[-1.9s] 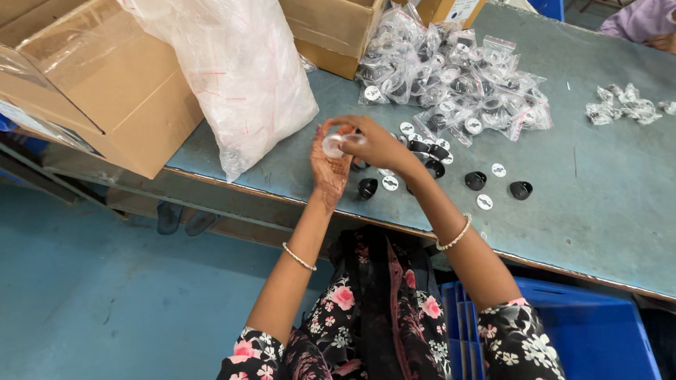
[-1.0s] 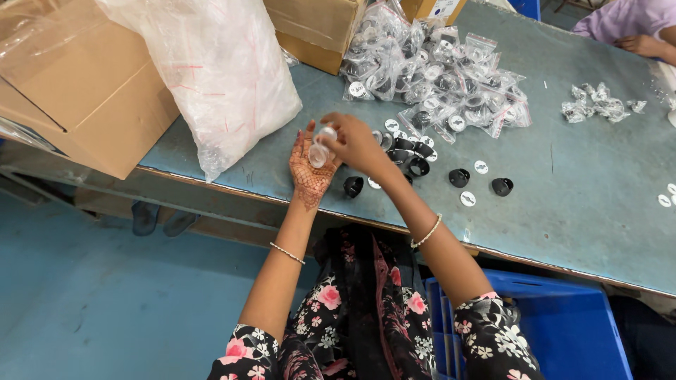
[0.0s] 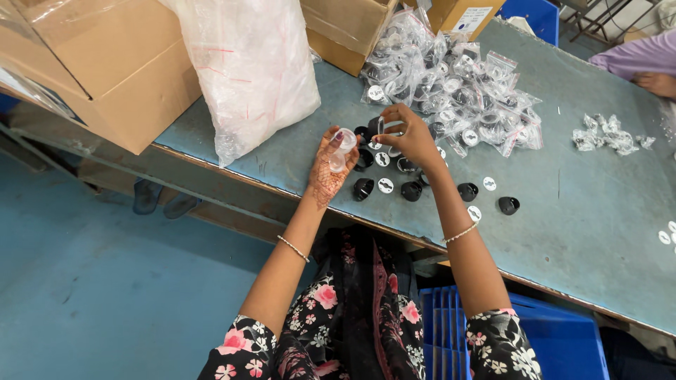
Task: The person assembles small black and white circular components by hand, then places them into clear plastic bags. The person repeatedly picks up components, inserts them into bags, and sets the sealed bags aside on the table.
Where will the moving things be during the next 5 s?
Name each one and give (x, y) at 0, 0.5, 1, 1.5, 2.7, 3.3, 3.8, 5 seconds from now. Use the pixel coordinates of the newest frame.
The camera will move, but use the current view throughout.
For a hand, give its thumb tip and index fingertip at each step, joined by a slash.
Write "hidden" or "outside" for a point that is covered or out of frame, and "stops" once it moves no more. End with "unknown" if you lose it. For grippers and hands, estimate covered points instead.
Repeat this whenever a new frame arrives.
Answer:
bunch of clear plastic lenses: (341, 149) (340, 152) (341, 153) (346, 154) (346, 161) (348, 160) (353, 158) (356, 165)
black plastic cap: (377, 126) (356, 135) (346, 135) (360, 126) (358, 135) (363, 140) (374, 146) (374, 151)
left hand: (340, 139)/(338, 127) (342, 141)/(340, 129) (339, 138)/(339, 127) (343, 141)/(346, 128) (343, 140)/(352, 134) (359, 150)/(357, 133) (366, 149)/(365, 139) (372, 158)/(371, 144)
right hand: (376, 141)/(383, 116) (353, 151)/(347, 125) (368, 133)/(361, 114) (366, 123)/(368, 118) (362, 156)/(353, 124) (365, 160)/(356, 126) (381, 160)/(375, 130) (383, 166)/(376, 139)

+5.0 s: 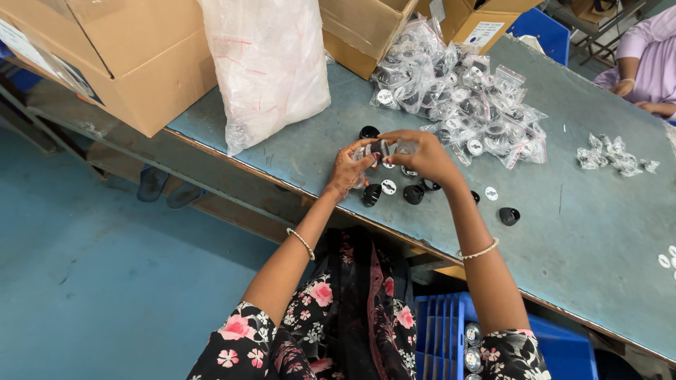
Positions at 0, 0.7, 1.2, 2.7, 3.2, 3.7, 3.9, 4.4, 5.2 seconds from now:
bunch of clear plastic lenses: (360, 163) (342, 149) (368, 122) hidden hidden hidden hidden hidden hidden
left hand: (376, 157)/(376, 144) (332, 123)/(347, 120) (344, 107)/(361, 100) (436, 75)/(439, 66) (433, 171)/(430, 155) (454, 214)/(499, 195) (454, 210)/(501, 191) (408, 159)/(425, 130) (449, 195)/(473, 174)
right hand: (387, 163)/(382, 137) (414, 126)/(405, 124) (400, 108)/(390, 98) (465, 192)/(452, 198) (456, 196)/(455, 196) (461, 198)/(452, 196) (470, 204)/(464, 192) (483, 203)/(468, 198) (485, 204)/(466, 195)

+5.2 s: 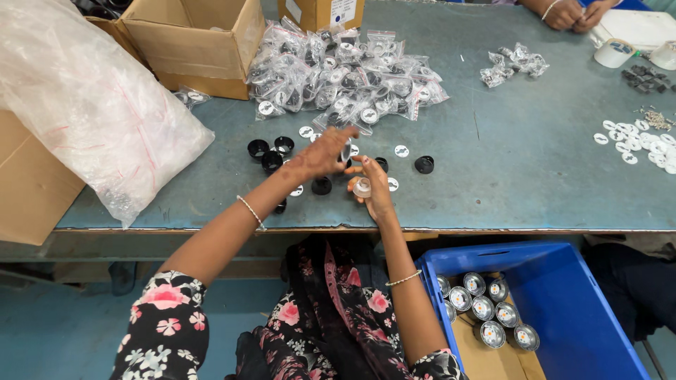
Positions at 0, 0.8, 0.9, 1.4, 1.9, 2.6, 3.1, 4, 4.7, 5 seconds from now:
black plastic cap: (345, 152) (356, 160) (355, 160) (355, 160) (344, 163) (344, 166) (346, 162) (341, 168) stops
left hand: (343, 166)/(352, 138) (352, 176)/(363, 153) (352, 177)/(361, 154) (349, 177)/(360, 154) (344, 171)/(351, 156) (346, 171)/(348, 157) (349, 173)/(348, 152) (342, 173)/(343, 159) stops
right hand: (368, 161)/(354, 160) (370, 162)/(358, 160) (366, 164)/(359, 158) (358, 171)/(365, 155) (345, 180)/(354, 157) (345, 181)/(353, 162) (361, 168)/(358, 155) (349, 178)/(345, 162) stops

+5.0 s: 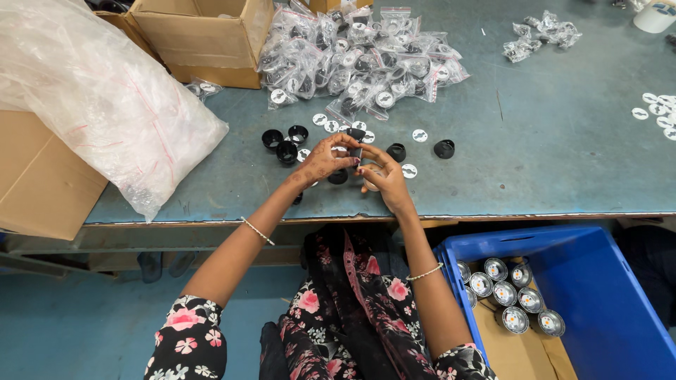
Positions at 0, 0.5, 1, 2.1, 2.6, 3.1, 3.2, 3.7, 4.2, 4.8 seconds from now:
small handful of clear plastic lenses: (372, 184) (370, 182) (383, 162) (376, 174) (383, 173) (383, 172) (382, 172) (381, 172) (380, 172) (382, 166)
black plastic cap: (354, 157) (352, 160) (322, 124) (313, 129) stops
black plastic cap: (356, 134) (356, 134) (356, 134) (366, 153) (373, 144) (377, 139) (375, 142) (370, 139) (364, 154) (364, 145)
left hand: (356, 162)/(357, 146) (355, 161)/(358, 149) (333, 129)/(329, 118) (363, 173)/(374, 143) (371, 161)/(380, 135) (377, 149)/(384, 131) (377, 155)/(383, 133) (380, 148)/(367, 141) (375, 143)/(357, 154) (365, 130)/(371, 138)
right hand: (361, 170)/(360, 147) (359, 170)/(360, 150) (385, 154)/(383, 140) (367, 162)/(367, 148) (387, 152)/(378, 141) (387, 152)/(377, 147) (386, 150)/(378, 149) (372, 161)/(377, 134) (372, 163)/(371, 143) (389, 151)/(379, 144)

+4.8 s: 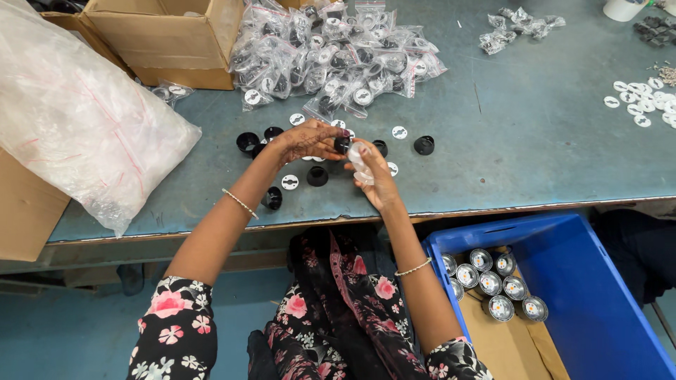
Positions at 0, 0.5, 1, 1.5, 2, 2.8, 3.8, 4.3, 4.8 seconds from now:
small handful of clear plastic lenses: (360, 166) (368, 159) (297, 121) hidden hidden hidden hidden hidden hidden
black plastic cap: (271, 197) (271, 197) (271, 197) (271, 197) (271, 197) (270, 189) (262, 173) hidden hidden
black plastic cap: (424, 146) (424, 146) (424, 146) (424, 146) (424, 146) (421, 137) (317, 167) (287, 162) (320, 170)
black plastic cap: (342, 145) (329, 141) (316, 137) (305, 134) stops
left hand: (341, 129)/(348, 138) (343, 130)/(331, 118) (281, 104)/(295, 99) outside (224, 32)/(200, 11) (268, 198)/(242, 173) (241, 182)/(235, 170) (271, 164)/(285, 159) (262, 169)/(223, 147)
right hand: (366, 151)/(356, 143) (378, 143)/(367, 136) (304, 113)/(307, 95) (334, 152)/(337, 146) (333, 151)/(333, 150) (406, 145)/(417, 121) (302, 185)/(291, 166) (261, 183)/(247, 155) (300, 187)/(297, 161)

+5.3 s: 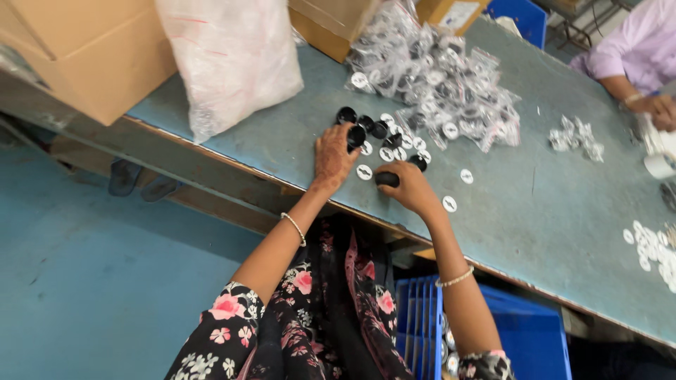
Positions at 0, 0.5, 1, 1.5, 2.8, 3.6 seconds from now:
black plastic cap: (389, 179) (222, 36) hidden hidden hidden hidden
black plastic cap: (417, 163) (417, 163) (417, 163) (422, 155) (384, 109) (380, 113)
black plastic cap: (381, 179) (217, 38) hidden hidden hidden hidden
black plastic cap: (355, 136) (353, 132) (345, 126) (337, 120) (327, 115) (353, 117)
black plastic cap: (345, 116) (345, 116) (345, 116) (345, 116) (332, 97) (352, 99)
left hand: (362, 150)/(352, 125) (360, 144)/(343, 122) (360, 146)/(349, 122) (349, 128)/(335, 108) (318, 90)/(339, 99) (339, 99)/(366, 89)
right hand: (383, 190)/(379, 174) (212, 66)/(194, 35) outside (411, 158)/(424, 137) (371, 118)/(384, 111) (400, 94)/(389, 90)

